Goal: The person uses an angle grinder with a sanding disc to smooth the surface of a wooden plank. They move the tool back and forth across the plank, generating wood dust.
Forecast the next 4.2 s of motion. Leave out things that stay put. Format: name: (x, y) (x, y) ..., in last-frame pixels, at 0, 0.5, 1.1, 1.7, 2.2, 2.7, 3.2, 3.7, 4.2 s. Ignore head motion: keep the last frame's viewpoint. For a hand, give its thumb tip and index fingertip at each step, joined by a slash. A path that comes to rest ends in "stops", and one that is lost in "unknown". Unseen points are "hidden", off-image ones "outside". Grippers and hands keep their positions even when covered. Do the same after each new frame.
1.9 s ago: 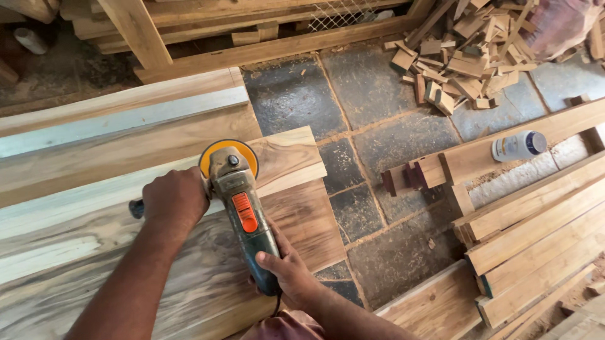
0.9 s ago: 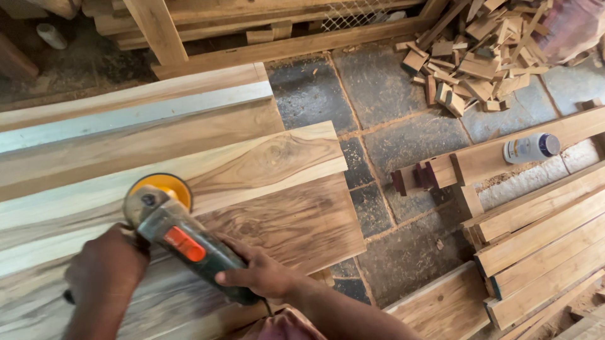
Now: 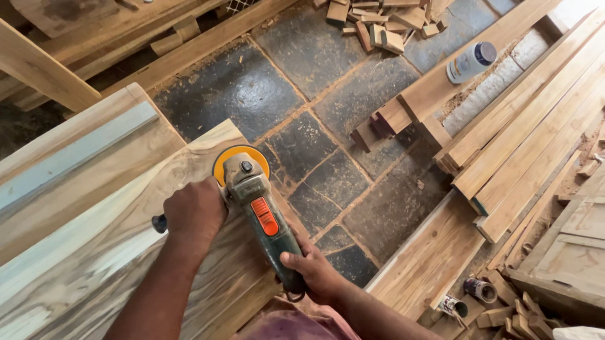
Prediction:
angle grinder with yellow sanding disc: (261, 208) (226, 237) (186, 272) (145, 304) (104, 337) outside outside outside outside
left hand: (211, 194)/(211, 195) (178, 224)/(178, 224) (134, 260)/(136, 259) (87, 304)/(91, 306) outside outside outside outside outside
right hand: (282, 256)/(277, 221) (241, 296)/(246, 248) (194, 338)/(208, 283) outside/(178, 307) outside/(138, 336) outside outside outside outside

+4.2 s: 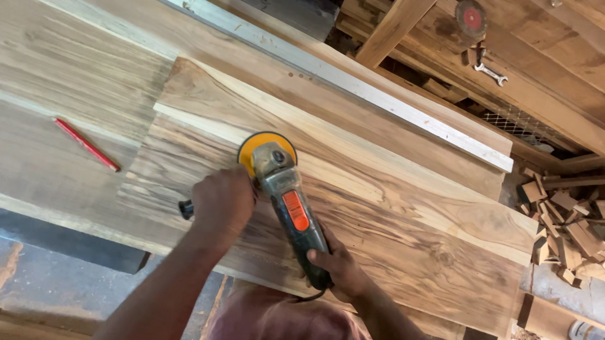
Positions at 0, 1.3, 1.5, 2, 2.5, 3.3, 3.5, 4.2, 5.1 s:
angle grinder with yellow sanding disc: (292, 201) (467, 288) (490, 297) (524, 321) (549, 336) (476, 281) (457, 276) (421, 273) (496, 264)
left hand: (243, 186)/(240, 187) (428, 268)/(420, 265) (452, 271)/(446, 271) (486, 290)/(481, 288) (524, 289)/(516, 289) (459, 249)/(450, 242) (436, 245)/(427, 237) (400, 251)/(391, 236) (477, 221)/(471, 220)
right hand: (309, 255)/(304, 215) outside/(470, 295) outside/(485, 303) outside/(516, 328) outside (501, 336)/(469, 308) (484, 333)/(453, 306) (450, 330)/(428, 305) (501, 310)/(479, 296)

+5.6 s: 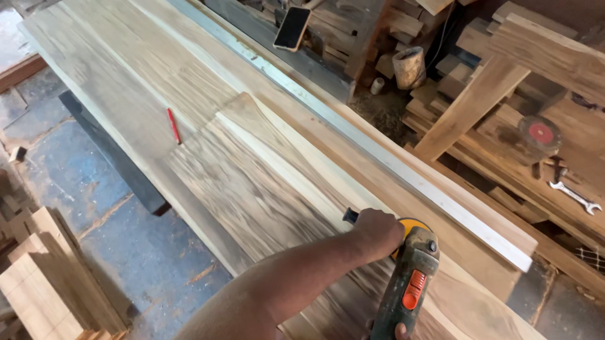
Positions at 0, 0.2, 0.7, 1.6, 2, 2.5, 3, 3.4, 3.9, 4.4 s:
angle grinder with yellow sanding disc: (415, 280) (400, 272) (310, 207) (204, 119) (239, 146) (270, 170) (288, 190) (315, 204) (347, 225) (378, 252)
left hand: (392, 240)/(389, 241) (372, 226)/(371, 227) (292, 169)/(291, 171) (186, 108)/(183, 106) (211, 125)/(209, 128) (242, 145)/(242, 147) (260, 164)/(259, 166) (285, 178)/(283, 178) (313, 196)/(310, 196) (342, 221)/(338, 220)
right hand: (396, 305)/(378, 300) (381, 296)/(361, 290) (295, 250)/(279, 248) (196, 145)/(206, 149) (224, 172)/(240, 174) (262, 205)/(266, 204) (279, 228)/(282, 222) (312, 243)/(308, 236) (351, 268)/(344, 257) (385, 301)/(372, 287)

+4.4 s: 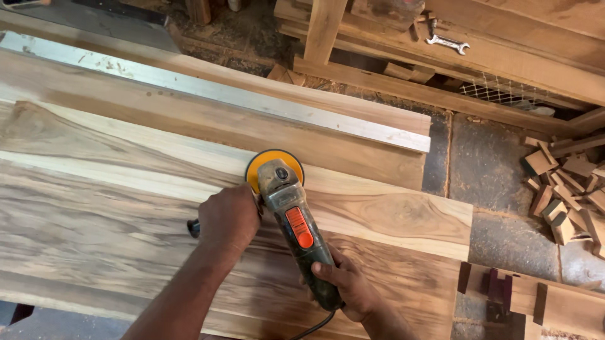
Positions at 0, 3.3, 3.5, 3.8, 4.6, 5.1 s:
angle grinder with yellow sanding disc: (296, 218) (282, 180) (243, 178) (193, 208) (74, 208) (117, 235)
left hand: (249, 204)/(246, 204) (324, 204)/(319, 197) (288, 191)/(283, 185) (218, 184)/(214, 179) (38, 194)/(37, 191) (68, 228)/(65, 229)

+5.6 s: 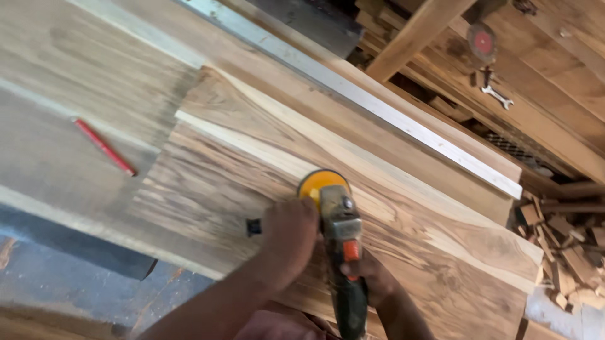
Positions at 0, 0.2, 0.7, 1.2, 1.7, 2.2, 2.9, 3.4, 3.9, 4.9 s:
angle grinder with yellow sanding disc: (347, 246) (325, 242) (209, 186) (236, 253) (245, 257) (221, 260) (319, 306) outside outside outside
left hand: (312, 225)/(306, 212) (289, 233)/(280, 213) (151, 193)/(143, 176) (186, 264)/(169, 242) (197, 268)/(181, 243) (167, 270)/(149, 251) (272, 317)/(262, 284) (332, 334)/(322, 313) outside/(378, 326) outside/(427, 315)
right hand: (346, 268)/(328, 252) (326, 264)/(310, 245) (210, 207)/(211, 205) (240, 277)/(233, 262) (247, 274)/(243, 261) (225, 280)/(218, 262) (321, 334)/(307, 307) outside/(353, 329) outside outside

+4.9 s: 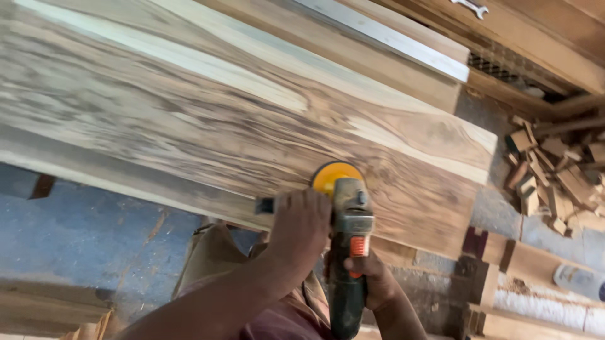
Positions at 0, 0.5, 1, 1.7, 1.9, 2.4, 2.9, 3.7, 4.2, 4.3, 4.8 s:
angle grinder with yellow sanding disc: (354, 244) (166, 175) (32, 104) (114, 144) (142, 150) (211, 172) (265, 194) (328, 220) (366, 236) (373, 241) (417, 263)
left hand: (318, 225)/(316, 199) (110, 173)/(94, 153) outside (55, 152)/(32, 128) (81, 154)/(60, 130) (159, 169)/(142, 152) (216, 190)/(203, 173) (286, 205)/(276, 194) (329, 216)/(321, 204) (337, 217)/(329, 206) (391, 215)/(386, 213)
right hand: (349, 262)/(330, 241) (165, 198)/(167, 187) (28, 126)/(56, 137) (112, 167)/(119, 157) (139, 174)/(144, 164) (209, 196)/(205, 178) (264, 219)/(255, 196) (326, 242)/(312, 223) (364, 260)/(347, 246) (370, 264)/(354, 250) (413, 279)/(402, 263)

